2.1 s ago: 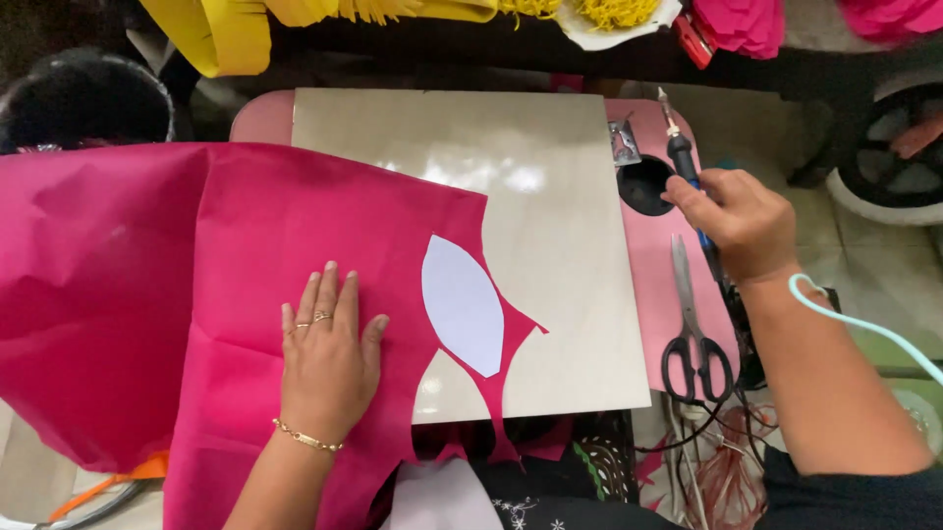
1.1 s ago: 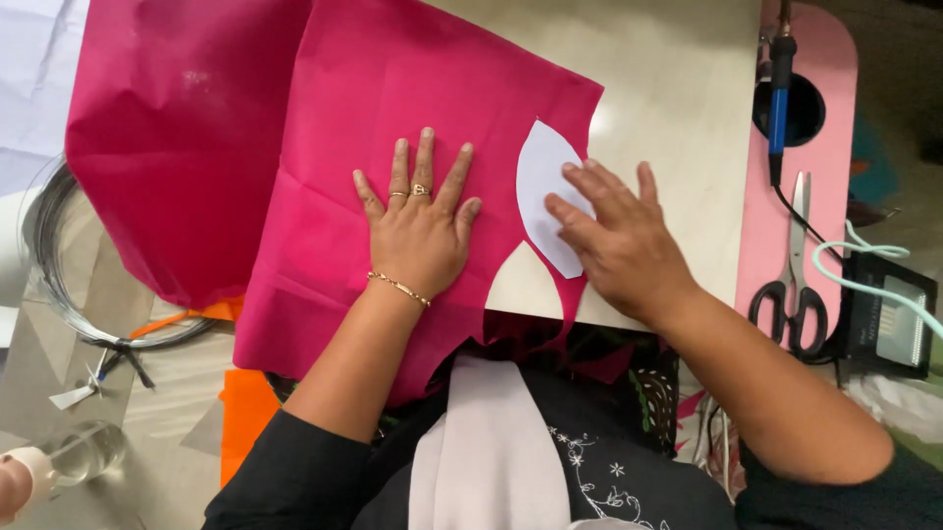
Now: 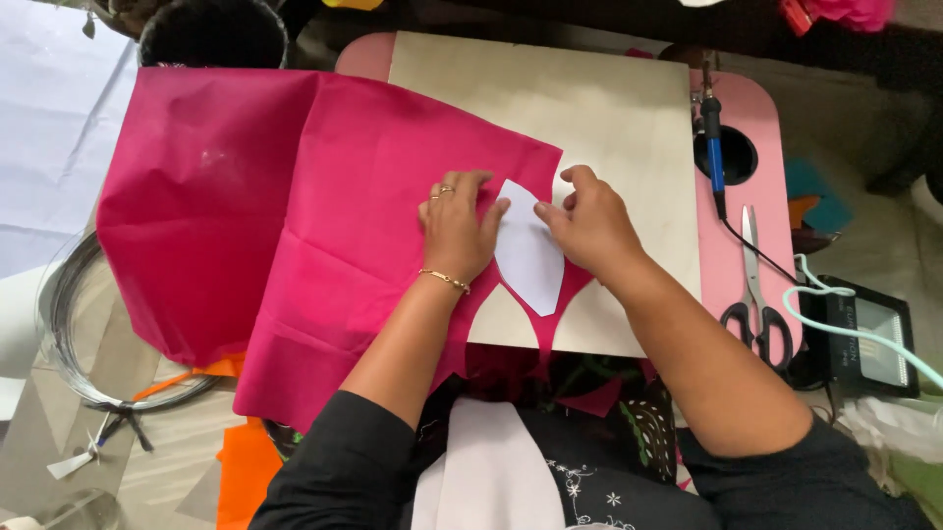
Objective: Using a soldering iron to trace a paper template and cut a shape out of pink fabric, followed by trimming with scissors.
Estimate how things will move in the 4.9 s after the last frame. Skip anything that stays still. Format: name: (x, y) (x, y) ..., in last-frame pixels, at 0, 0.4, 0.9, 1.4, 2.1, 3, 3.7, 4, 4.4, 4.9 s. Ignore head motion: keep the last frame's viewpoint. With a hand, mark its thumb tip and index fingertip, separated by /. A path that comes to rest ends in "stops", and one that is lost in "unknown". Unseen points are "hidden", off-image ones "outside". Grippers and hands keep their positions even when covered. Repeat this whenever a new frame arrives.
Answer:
white paper petal template: (528, 250) (519, 241) (626, 187) (578, 193) (512, 228) (507, 239) (510, 241) (508, 240) (443, 220) (435, 228)
left hand: (505, 207)/(489, 182) (474, 185)/(477, 171) (505, 201)/(494, 207) (521, 218)/(509, 195) (517, 222)/(513, 202) (511, 215)/(508, 210) (513, 214)/(510, 212) (514, 213)/(509, 210) (432, 185)/(423, 174) (512, 249)/(507, 236)
right hand: (540, 210)/(566, 180) (519, 209)/(540, 174) (653, 159)/(660, 118) (600, 164)/(612, 145) (541, 162)/(559, 143) (537, 167)/(562, 138) (541, 165)/(572, 145) (541, 164)/(570, 144) (551, 157)/(567, 141) (540, 174)/(545, 159)

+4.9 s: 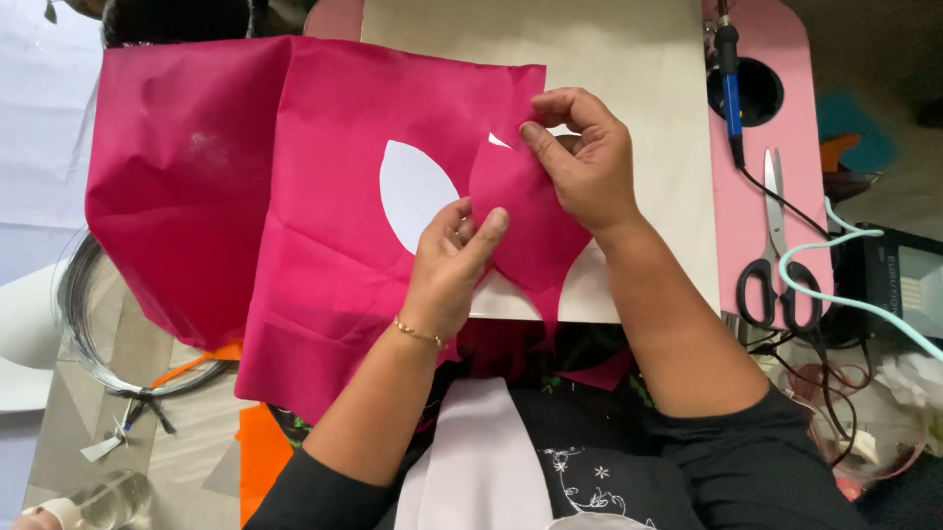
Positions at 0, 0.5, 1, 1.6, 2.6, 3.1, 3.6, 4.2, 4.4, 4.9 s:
pink fabric sheet: (302, 206) (300, 196) (290, 204) (294, 199) (298, 199) (293, 202) (307, 197) (308, 200) (308, 200) (321, 186)
black-handled scissors: (776, 250) (776, 250) (776, 250) (776, 250) (776, 250) (776, 250) (776, 250) (774, 246) (772, 284) (698, 394)
left hand: (500, 215)/(496, 202) (503, 216)/(511, 205) (512, 232)/(509, 221) (521, 243)/(509, 215) (527, 247)/(517, 230) (546, 268)/(526, 247) (528, 258)/(524, 255) (549, 251)/(526, 257) (544, 237)/(557, 249) (545, 235)/(541, 257)
right hand: (526, 128)/(530, 109) (563, 228)/(572, 182) (557, 225)/(576, 181) (558, 261)/(575, 202) (555, 273)/(560, 237) (558, 261)/(550, 252) (619, 277)/(624, 272) (760, 305)/(780, 276) (773, 348)/(790, 321) (698, 471)/(670, 414)

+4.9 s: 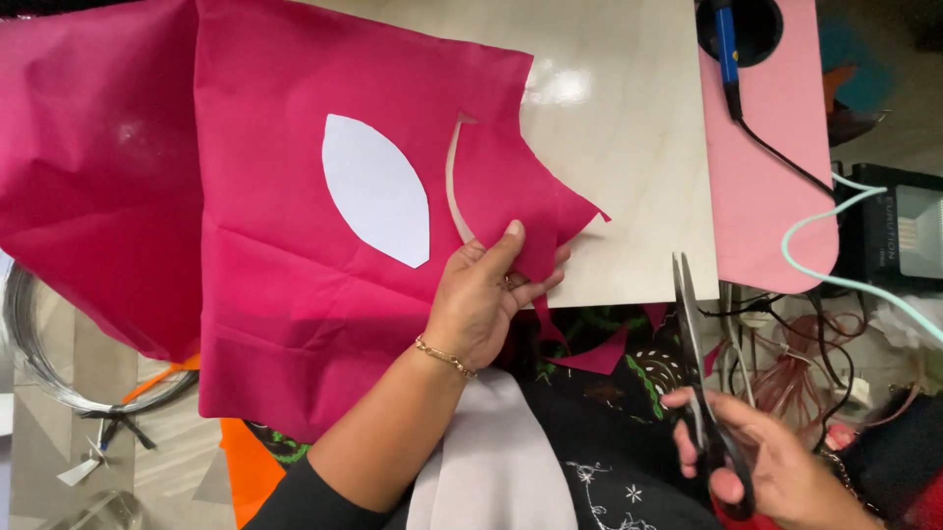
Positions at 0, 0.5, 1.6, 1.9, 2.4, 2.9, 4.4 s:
pink fabric sheet: (248, 194) (250, 195) (232, 195) (229, 197) stops
black-handled scissors: (697, 380) (613, 361) (579, 324) (577, 320) (588, 319) (596, 307) (599, 295)
left hand: (521, 225)/(518, 252) (508, 222)/(513, 250) (509, 230)/(546, 231) (509, 229)/(541, 232) (509, 234)/(531, 233) (500, 241)/(520, 235) (510, 248)/(535, 224)
right hand: (700, 463)/(668, 402) (634, 423)/(589, 389) (579, 385)/(565, 348) (579, 383)/(564, 344) (601, 377)/(577, 343) (624, 356)/(589, 331) (618, 347)/(593, 319)

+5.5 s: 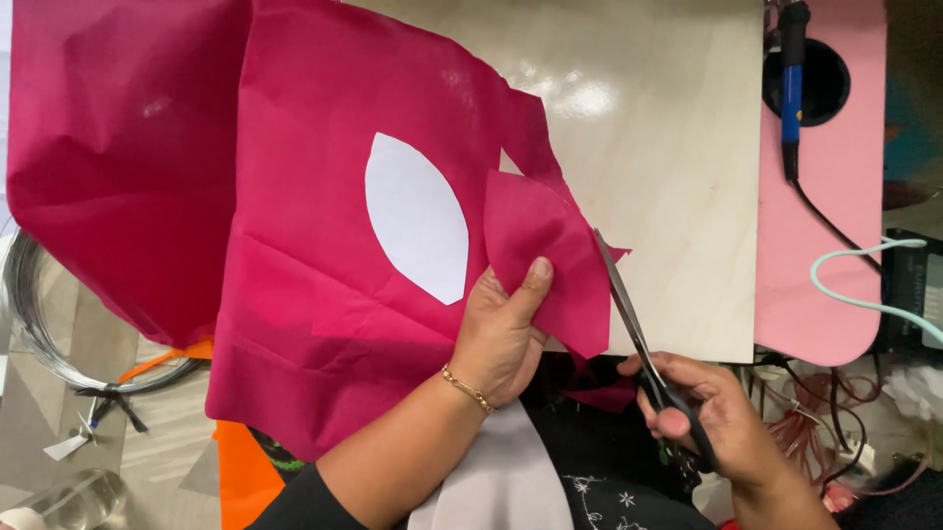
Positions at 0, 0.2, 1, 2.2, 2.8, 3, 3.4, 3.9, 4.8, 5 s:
pink fabric sheet: (276, 203) (274, 200) (272, 192) (266, 192) stops
black-handled scissors: (644, 353) (645, 349) (643, 342) (645, 343) (659, 341) (663, 341) (661, 335) (661, 332) stops
left hand: (543, 262)/(544, 236) (544, 260)/(547, 235) (541, 261)/(547, 237) (539, 260)/(546, 238) (541, 264)/(546, 245) (540, 264)/(545, 245) (539, 267)/(547, 247) (539, 264)/(547, 242) (538, 242)/(536, 222) (540, 240)/(538, 222)
right hand: (704, 402)/(627, 375) (697, 401)/(627, 367) (663, 406)/(625, 365) (661, 408)/(630, 368) (680, 402)/(642, 365) (686, 402)/(649, 363) (684, 397)/(646, 357) (685, 394)/(646, 354) (681, 386)/(639, 352) (686, 388)/(635, 358)

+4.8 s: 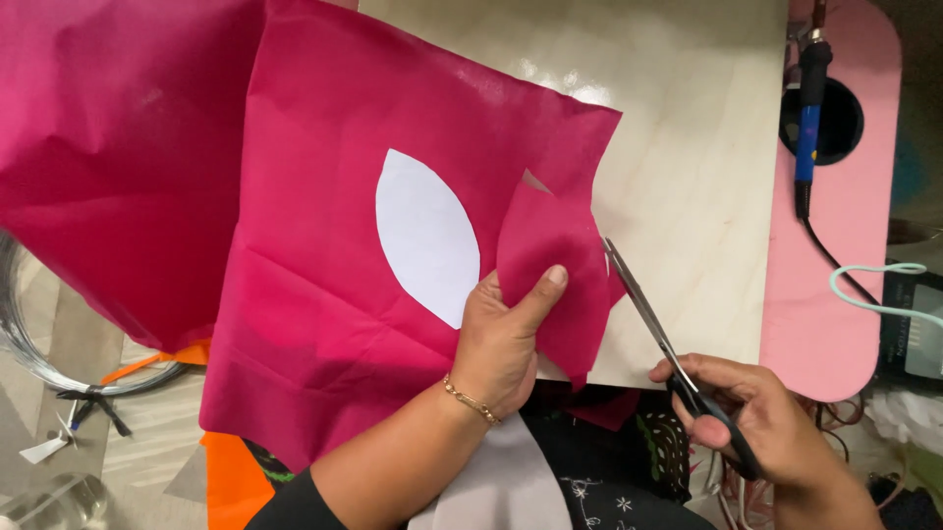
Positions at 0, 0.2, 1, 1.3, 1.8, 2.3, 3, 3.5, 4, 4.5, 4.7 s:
left hand: (559, 273)/(557, 250) (560, 270)/(558, 250) (567, 282)/(563, 260) (567, 281)/(564, 256) (566, 281)/(561, 257) (565, 283)/(560, 256) (565, 288)/(560, 256) (558, 269)/(564, 255) (560, 250)/(563, 241) (561, 260)/(564, 248) (561, 260)/(565, 250)
right hand: (698, 425)/(650, 382) (704, 429)/(645, 387) (692, 422)/(643, 384) (690, 423)/(646, 382) (689, 416)/(650, 378) (697, 419)/(655, 376) (702, 412)/(666, 363) (708, 409)/(673, 359) (715, 411)/(665, 372) (707, 404)/(673, 354) (704, 399)/(670, 349)

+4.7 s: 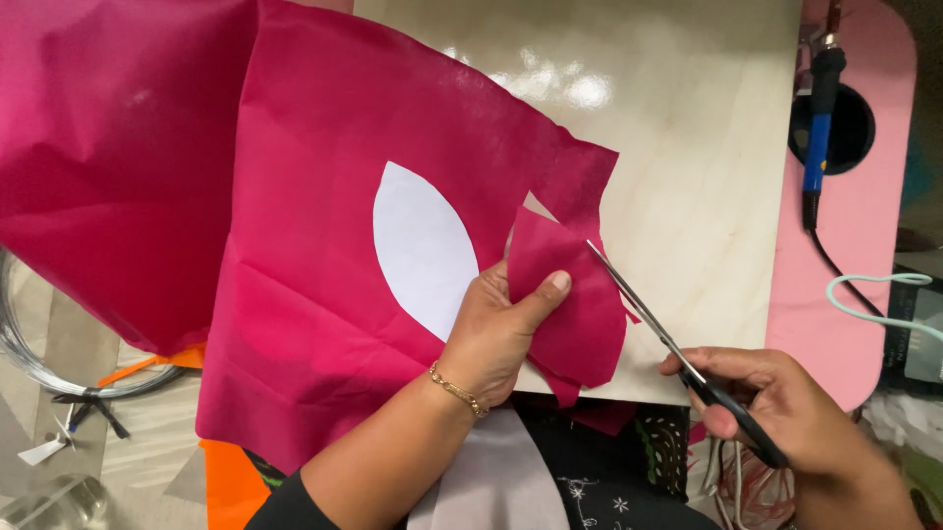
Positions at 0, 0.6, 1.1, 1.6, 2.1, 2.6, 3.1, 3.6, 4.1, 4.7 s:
black-handled scissors: (679, 356) (680, 352) (679, 348) (681, 342) (684, 340) (682, 336) (680, 330) (687, 328) (690, 322) (692, 321)
left hand: (566, 277)/(570, 266) (560, 265)/(563, 257) (561, 267)/(566, 262) (560, 266)/(566, 258) (561, 266)/(566, 255) (563, 269)/(568, 260) (566, 271)/(569, 242) (567, 273)/(569, 236) (565, 275)/(571, 264) (566, 274)/(574, 270)
right hand: (708, 417)/(673, 363) (704, 414)/(668, 362) (705, 408)/(675, 354) (708, 390)/(673, 348) (711, 387)/(677, 348) (710, 383)/(675, 347) (715, 380)/(679, 338) (719, 376)/(687, 338) (727, 374)/(690, 326) (731, 368)/(689, 331)

